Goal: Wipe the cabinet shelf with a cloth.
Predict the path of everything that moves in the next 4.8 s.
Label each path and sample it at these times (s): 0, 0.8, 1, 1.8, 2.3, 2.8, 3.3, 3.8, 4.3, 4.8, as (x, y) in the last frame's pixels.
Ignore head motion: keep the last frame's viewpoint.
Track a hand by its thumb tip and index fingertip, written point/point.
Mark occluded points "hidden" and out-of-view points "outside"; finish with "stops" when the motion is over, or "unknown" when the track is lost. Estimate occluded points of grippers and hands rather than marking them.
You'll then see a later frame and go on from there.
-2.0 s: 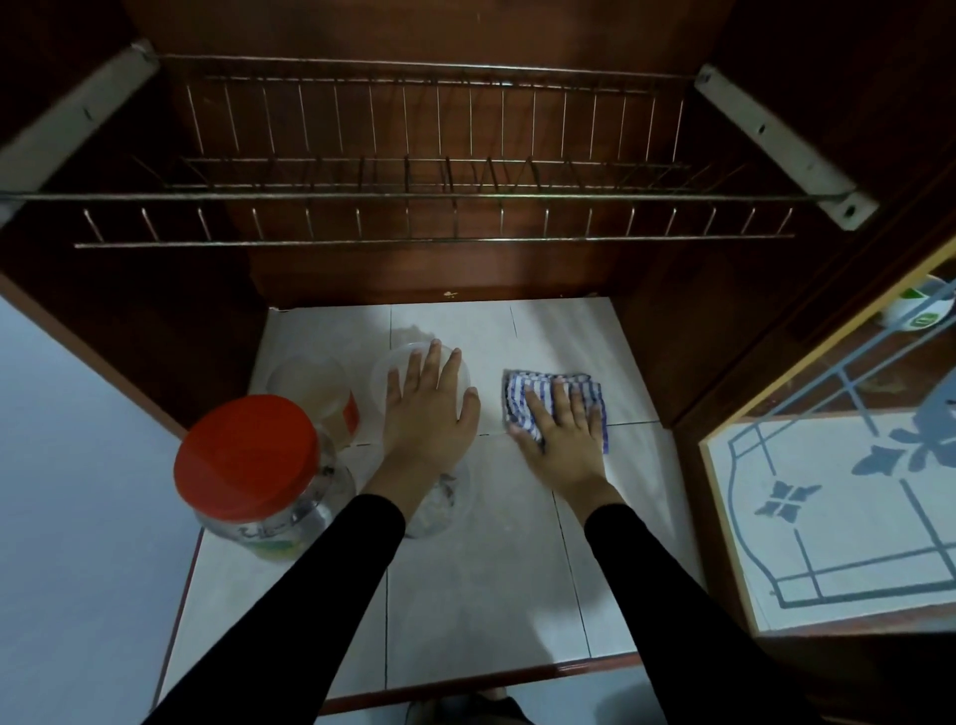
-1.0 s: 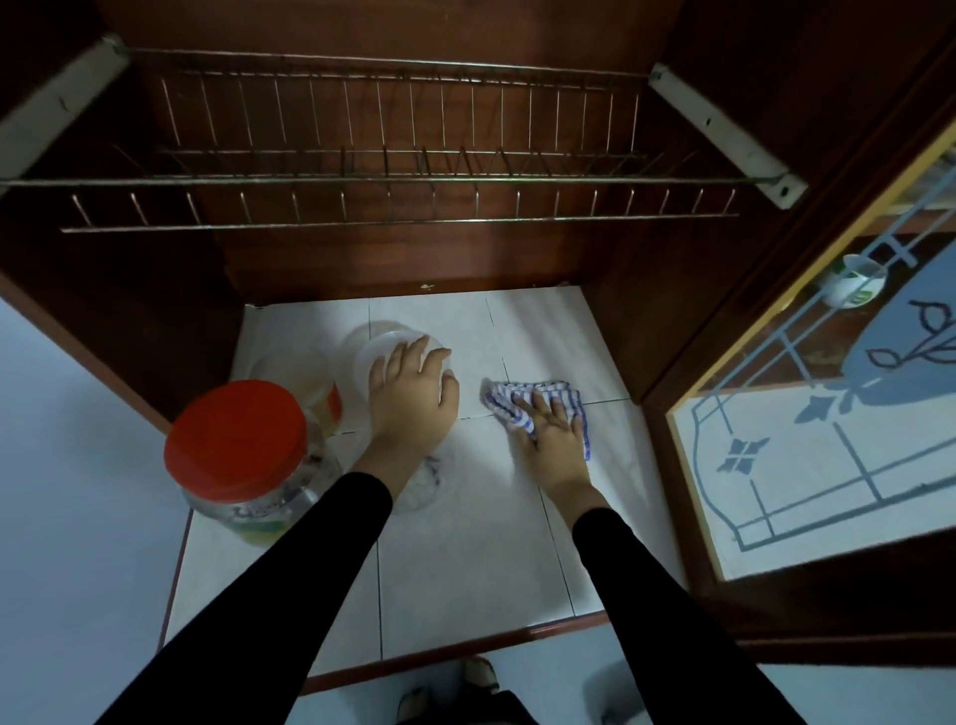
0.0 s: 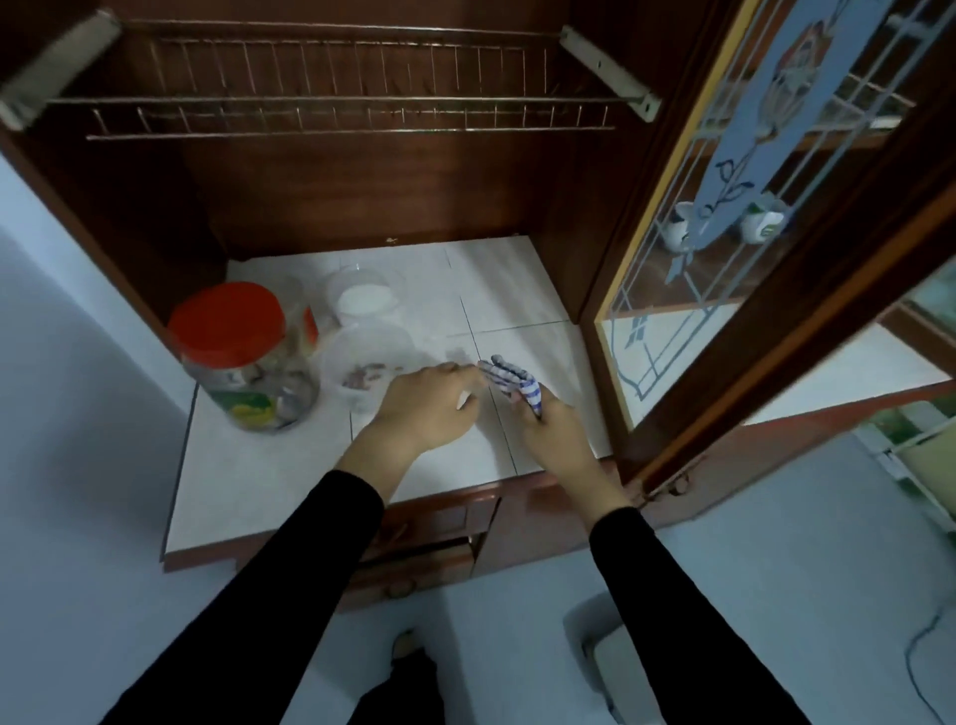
blue and white checkered cloth: (514, 381) (661, 673) outside outside outside outside outside outside outside outside
left hand: (474, 390)/(485, 375) (543, 681)/(541, 667) outside (913, 676)/(890, 667) (940, 424)/(915, 409) outside/(954, 173) outside outside outside outside
right hand: (516, 395)/(515, 383) (669, 690)/(657, 656) outside outside outside outside outside outside outside outside

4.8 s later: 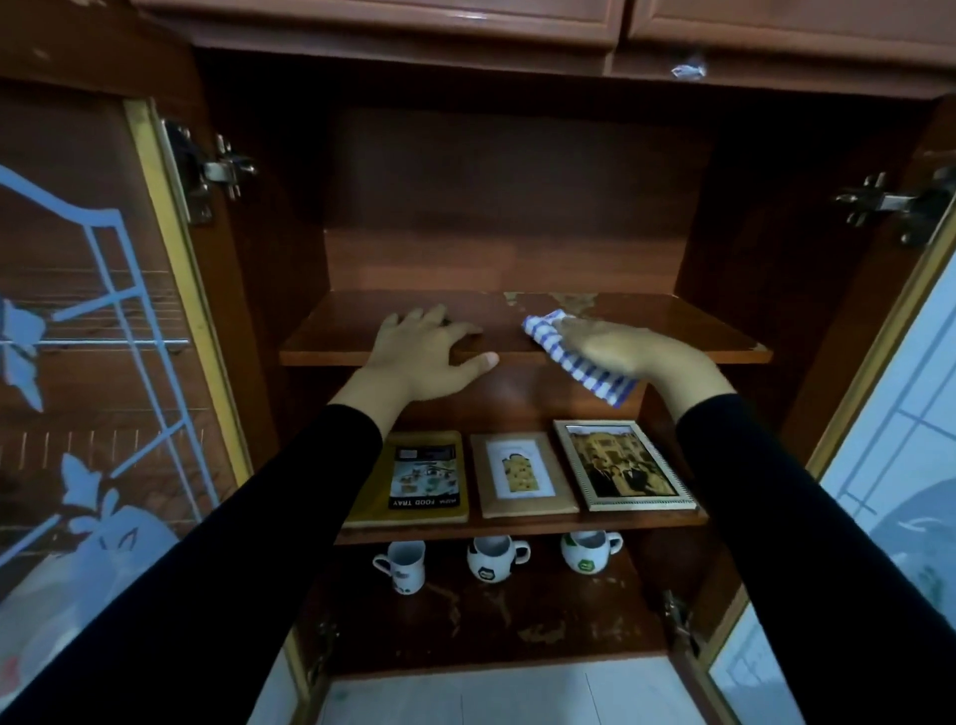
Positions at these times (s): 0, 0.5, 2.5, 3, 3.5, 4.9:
blue and white checkered cloth: (575, 356) (578, 331) (662, 320) (624, 324) (558, 333) (653, 314)
left hand: (492, 352)/(476, 325) (499, 342)/(480, 318) (522, 356)/(481, 313) (525, 354)/(476, 311) stops
right hand: (560, 330)/(560, 344) (542, 314)/(548, 314) (627, 311)/(624, 329) (592, 314)/(587, 337) (543, 327)/(533, 321) (617, 307)/(621, 324)

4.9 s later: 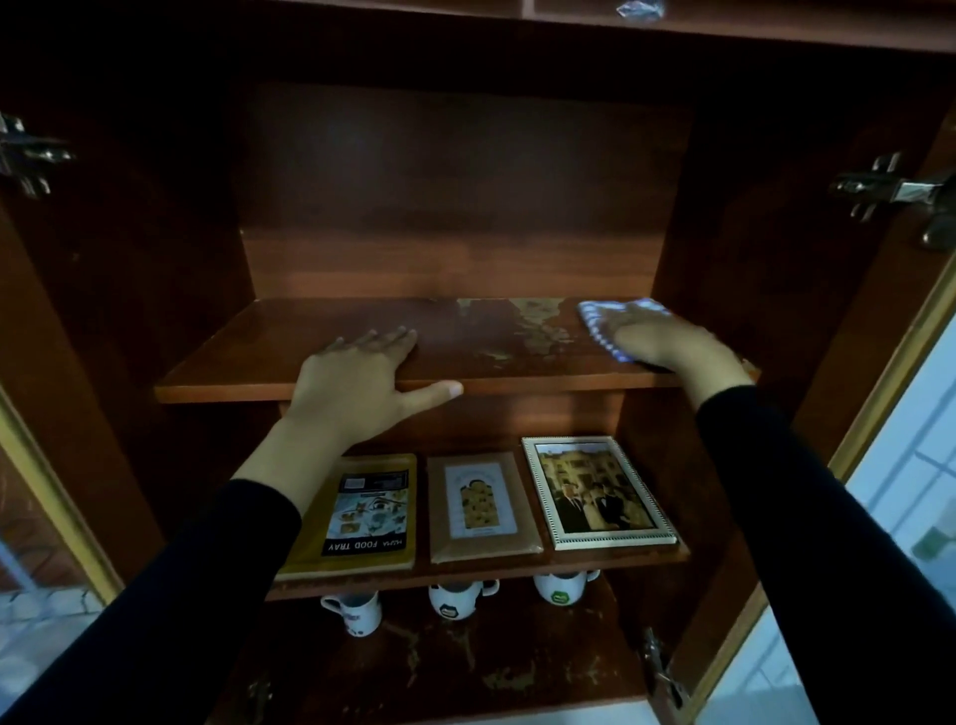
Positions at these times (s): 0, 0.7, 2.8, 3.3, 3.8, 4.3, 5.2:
blue and white checkered cloth: (623, 324) (635, 309) (649, 325) (527, 332) (404, 341) (564, 326) (384, 349)
left hand: (462, 380)/(417, 324) (458, 388)/(416, 326) (407, 394)/(365, 338) (373, 390)/(327, 333) (363, 394)/(319, 337) (367, 394)/(320, 336) (366, 394)/(312, 331)
right hand: (580, 318)/(588, 335) (611, 312)/(614, 333) (614, 331)/(611, 340) (513, 331)/(500, 334) (365, 339)/(366, 339) (525, 324)/(535, 336) (358, 346)/(367, 335)

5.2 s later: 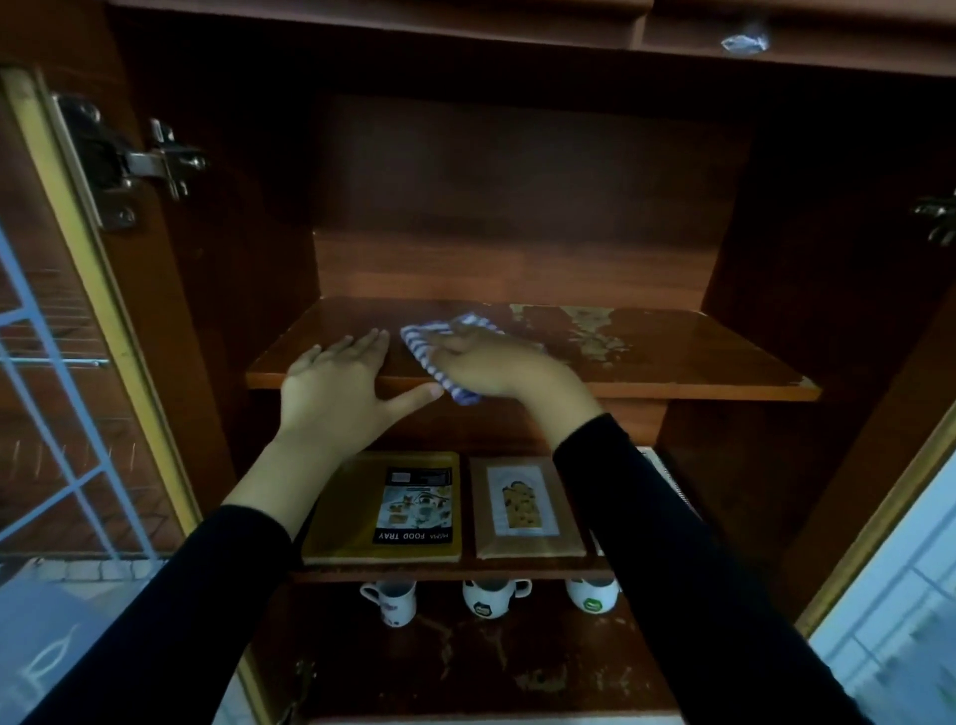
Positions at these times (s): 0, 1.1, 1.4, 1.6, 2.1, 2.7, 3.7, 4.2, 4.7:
blue and white checkered cloth: (448, 348) (578, 326) (487, 340) (649, 324) (511, 321) (437, 319) hidden hidden (525, 338)
right hand: (428, 344)/(431, 335) (544, 332)/(546, 341) (479, 339)/(468, 337) (620, 326)/(617, 338) (486, 326)/(481, 334) (411, 316)/(405, 315) unknown

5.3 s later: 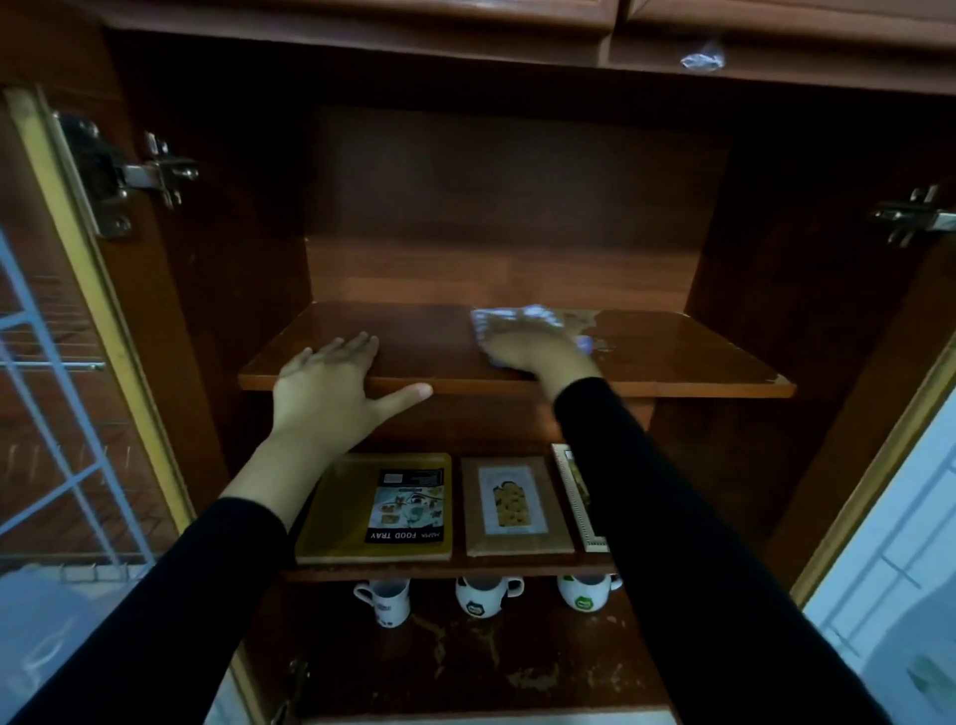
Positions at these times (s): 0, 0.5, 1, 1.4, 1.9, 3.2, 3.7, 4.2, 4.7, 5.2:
blue and white checkered cloth: (520, 327) (591, 326) (477, 337) (534, 320) (580, 321) (579, 340) (484, 345) (588, 342) (686, 339) (669, 346)
left hand: (426, 388)/(371, 335) (408, 385)/(345, 329) (393, 392)/(334, 334) (396, 391)/(338, 335) (395, 391)/(342, 334) (405, 385)/(379, 340) (439, 385)/(417, 342) (451, 387)/(427, 347) (491, 390)/(460, 337) (493, 391)/(460, 336)
right hand: (486, 334)/(491, 343) (560, 316)/(573, 320) (463, 340)/(454, 335) (503, 324)/(506, 335) (550, 329)/(557, 327) (565, 344)/(547, 349) (454, 342)/(457, 335) unknown

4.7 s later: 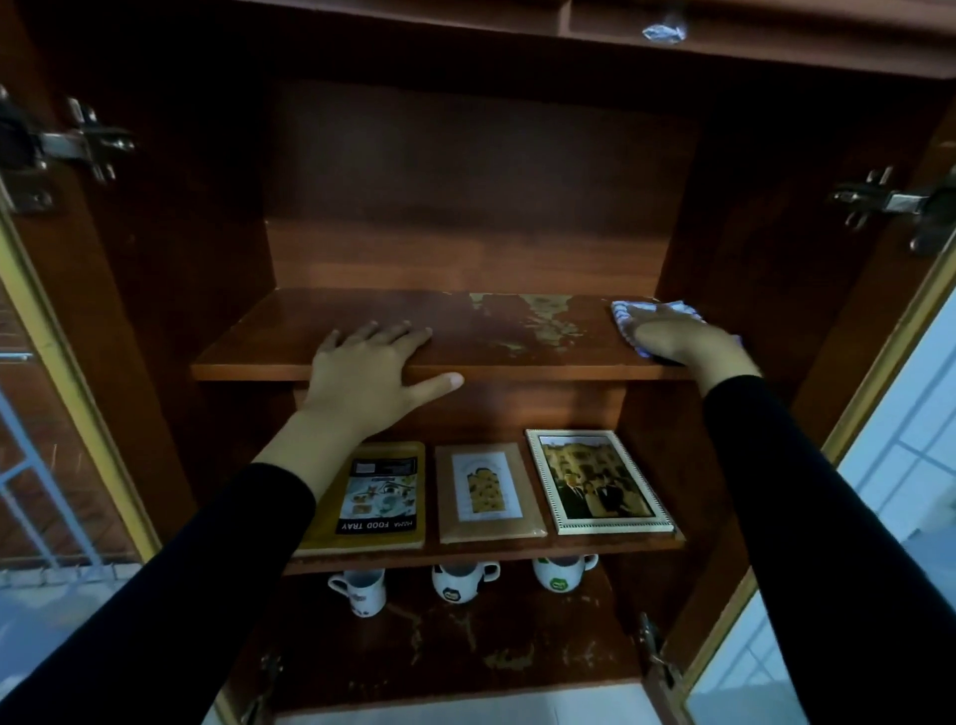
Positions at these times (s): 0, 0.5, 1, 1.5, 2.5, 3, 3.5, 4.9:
blue and white checkered cloth: (654, 323) (638, 329) (527, 333) (485, 321) (541, 320) (515, 310) (531, 309) (531, 302)
left hand: (459, 376)/(428, 323) (460, 377)/(428, 322) (458, 377)/(426, 321) (461, 378)/(426, 321) (464, 378)/(428, 319) (450, 376)/(407, 320) (336, 372)/(292, 328) (335, 372)/(293, 325)
right hand: (617, 318)/(613, 332) (597, 326)/(603, 319) (512, 335)/(501, 324) (460, 317)/(453, 315) (511, 322)/(511, 327) (484, 311)/(480, 314) (496, 312)/(506, 315) (481, 317)/(493, 319)

